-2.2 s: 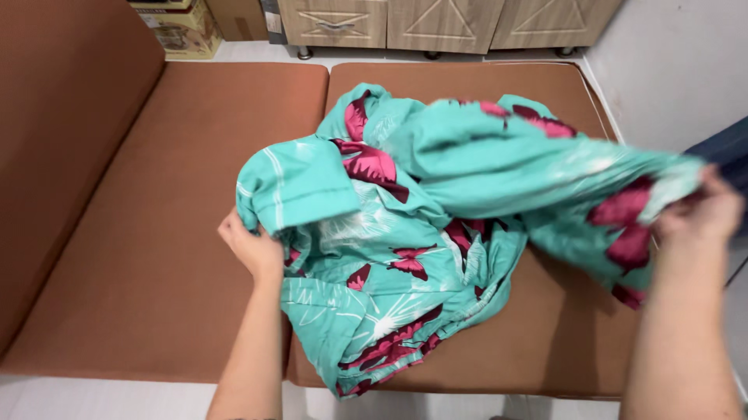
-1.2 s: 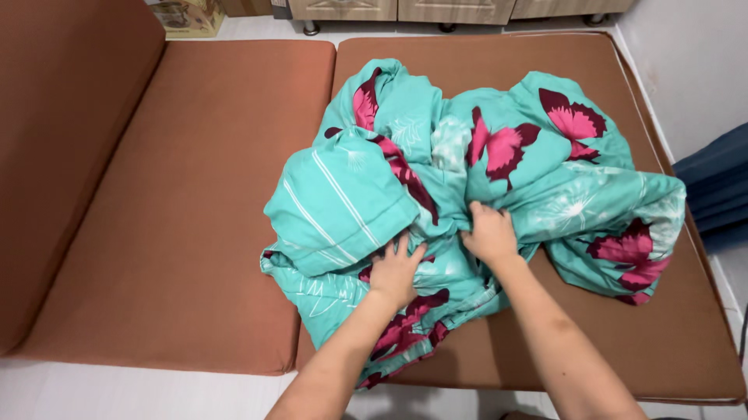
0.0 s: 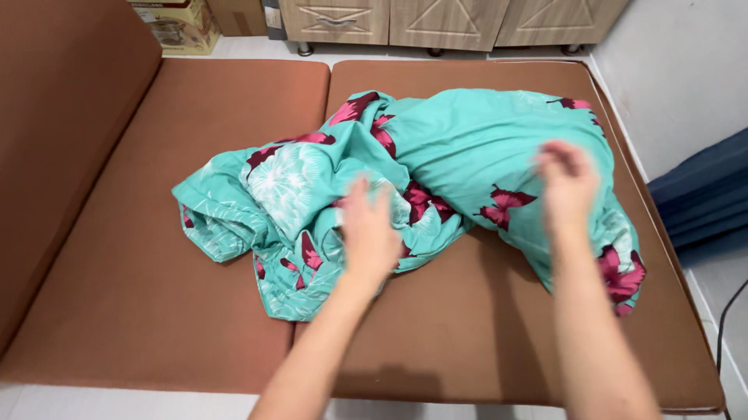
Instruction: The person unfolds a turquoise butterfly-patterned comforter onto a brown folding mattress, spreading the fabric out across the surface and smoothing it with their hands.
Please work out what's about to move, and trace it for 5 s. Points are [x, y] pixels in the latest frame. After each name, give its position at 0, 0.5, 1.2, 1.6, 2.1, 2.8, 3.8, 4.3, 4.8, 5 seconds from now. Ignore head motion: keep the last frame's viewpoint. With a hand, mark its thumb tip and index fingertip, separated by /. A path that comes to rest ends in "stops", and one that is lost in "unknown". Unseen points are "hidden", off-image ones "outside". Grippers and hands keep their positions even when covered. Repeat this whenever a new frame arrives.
turquoise butterfly-patterned comforter: [421, 187] [419, 189] [415, 177] [398, 184] [410, 219] [438, 240] [430, 216] [421, 223] [446, 238] [459, 249]
left hand: [382, 227]/[385, 188] [414, 271]/[401, 221] [340, 187]/[334, 171] [166, 181]/[147, 173] [204, 189]/[175, 167] [337, 234]/[326, 244] [295, 212]/[269, 210] [336, 218]/[335, 207] [389, 216]/[390, 212] [370, 226]/[356, 212]
right hand: [544, 159]/[549, 149] [426, 256]/[425, 231] [488, 205]/[499, 166] [627, 123]/[640, 112] [500, 155]/[504, 138] [384, 301]/[390, 262] [553, 208]/[547, 195] [435, 234]/[438, 181] [432, 268]/[426, 260] [420, 301]/[420, 298]

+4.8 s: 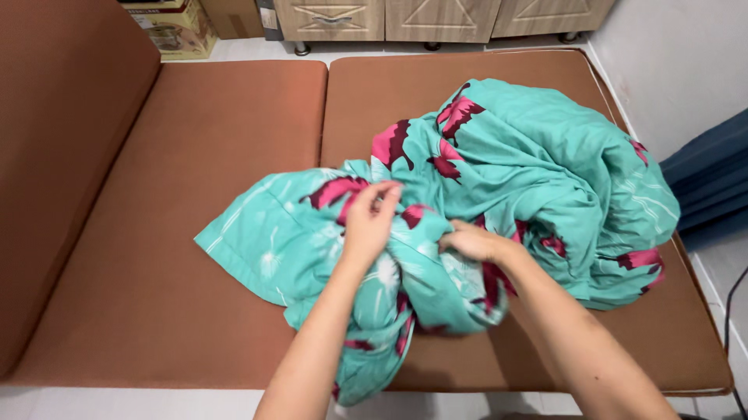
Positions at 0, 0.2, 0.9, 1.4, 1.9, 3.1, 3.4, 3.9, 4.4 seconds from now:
turquoise butterfly-patterned comforter: [456, 216] [469, 227] [461, 234] [455, 232] [419, 218] [359, 187] [371, 183] [372, 165] [323, 173]
left hand: [400, 196]/[400, 192] [380, 208]/[366, 195] [394, 288]/[390, 241] [361, 324]/[362, 268] [207, 190]/[182, 162] [397, 236]/[380, 242] [462, 257]/[441, 283] [365, 131]/[378, 122] [147, 184]/[165, 148]
right hand: [442, 248]/[435, 240] [432, 279]/[431, 277] [430, 247]/[435, 190] [418, 255]/[420, 241] [380, 145]/[371, 129] [537, 196]/[527, 170] [627, 207]/[647, 196] [598, 225]/[593, 232] [529, 209]/[522, 212]

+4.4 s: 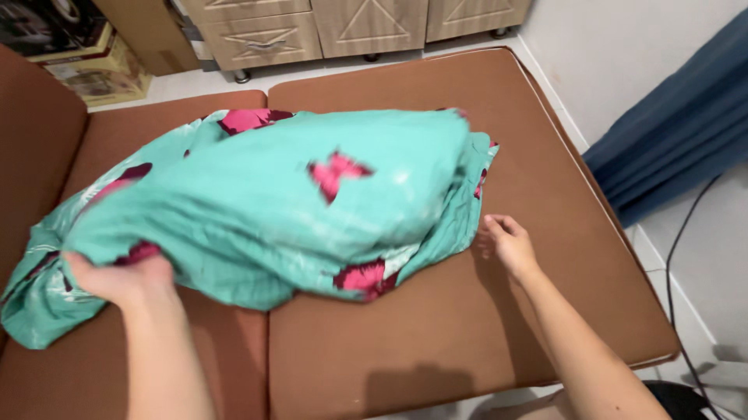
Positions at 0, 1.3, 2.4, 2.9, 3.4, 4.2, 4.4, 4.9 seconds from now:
turquoise butterfly-patterned comforter: [269, 210] [292, 178] [336, 216] [341, 223] [336, 202] [332, 215] [337, 212] [351, 238]
left hand: [63, 250]/[84, 208] [256, 162]/[272, 153] [317, 254]/[322, 249] [329, 286]/[309, 283] [273, 140]/[284, 148] [316, 275]/[317, 260] [316, 260]/[313, 258] [308, 331]/[300, 334]
right hand: [490, 220]/[484, 222] [581, 92]/[582, 80] [553, 290]/[556, 308] [559, 297]/[578, 337] [534, 182]/[529, 182] [506, 256]/[499, 242] [514, 237]/[517, 226] [522, 283]/[530, 273]

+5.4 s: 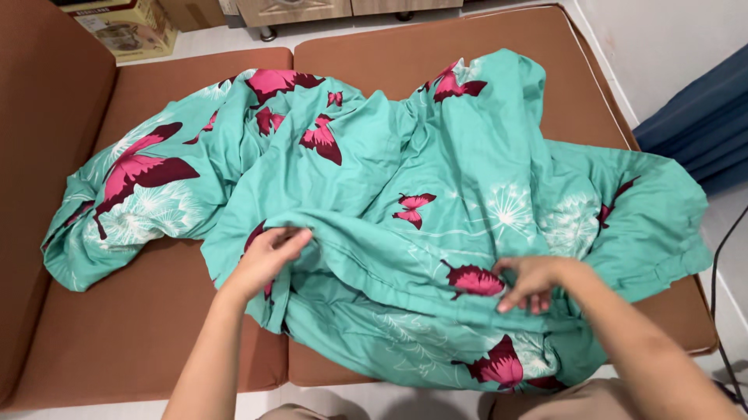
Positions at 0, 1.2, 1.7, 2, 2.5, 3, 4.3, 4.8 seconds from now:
turquoise butterfly-patterned comforter: [386, 222] [395, 218] [405, 229] [408, 242] [408, 241] [407, 241] [397, 225] [376, 252]
left hand: [305, 237]/[305, 237] [396, 194]/[366, 205] [377, 266]/[381, 256] [318, 289]/[294, 274] [293, 304]/[303, 304] [148, 308]/[167, 285] [310, 293]/[328, 309] [230, 282]/[193, 273]
right hand: [504, 306]/[496, 273] [511, 164]/[526, 136] [414, 280]/[422, 245] [385, 308]/[392, 258] [402, 339]/[399, 333] [444, 303]/[440, 304] [381, 259]/[391, 240] [263, 333]/[262, 319]

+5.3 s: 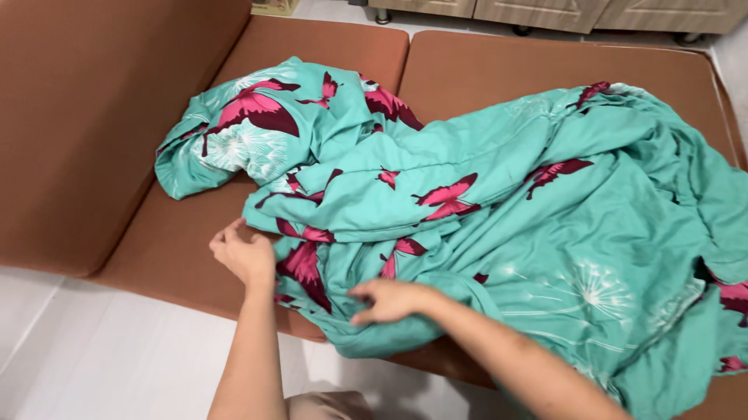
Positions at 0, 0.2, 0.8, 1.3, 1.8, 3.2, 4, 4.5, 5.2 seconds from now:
turquoise butterfly-patterned comforter: [479, 222] [476, 228] [480, 225] [472, 220] [485, 230] [473, 180] [452, 101] [434, 146] [379, 168]
left hand: [253, 238]/[241, 222] [293, 229]/[288, 208] [388, 253]/[365, 195] [384, 248]/[371, 215] [390, 259]/[374, 215] [311, 152]/[297, 131] outside [310, 90]/[298, 72] [234, 95]/[239, 107]
right hand: [354, 325]/[347, 292] [386, 257]/[382, 245] [411, 252]/[421, 187] [406, 244]/[411, 202] [435, 249]/[429, 220] [541, 27]/outside [535, 16]/outside [421, 132]/[427, 119] [377, 153]/[378, 148]

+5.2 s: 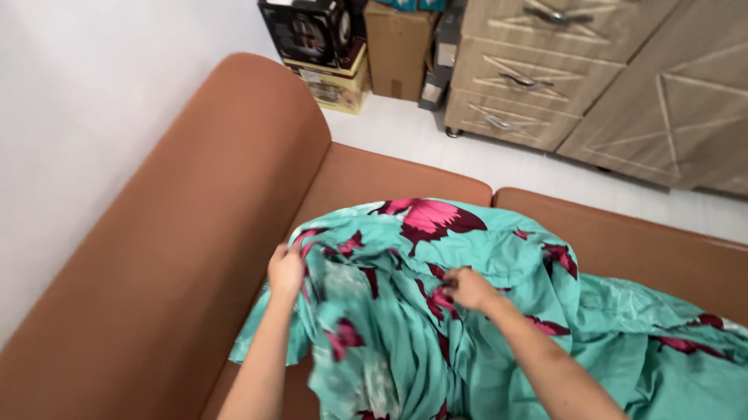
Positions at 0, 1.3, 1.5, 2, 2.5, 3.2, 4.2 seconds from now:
turquoise butterfly-patterned comforter: [450, 315] [408, 274] [400, 232] [429, 305] [413, 260] [468, 302] [468, 302]
left hand: [296, 243]/[300, 251] [255, 144]/[254, 125] [227, 102]/[215, 88] [301, 262]/[291, 262] [336, 147]/[297, 99] [375, 248]/[352, 214] [468, 339]/[446, 295]
right hand: [446, 293]/[445, 283] [489, 173]/[494, 184] [536, 109]/[536, 100] [451, 255]/[452, 244] [464, 183]/[475, 168] [482, 271]/[490, 257] [602, 395]/[633, 356]

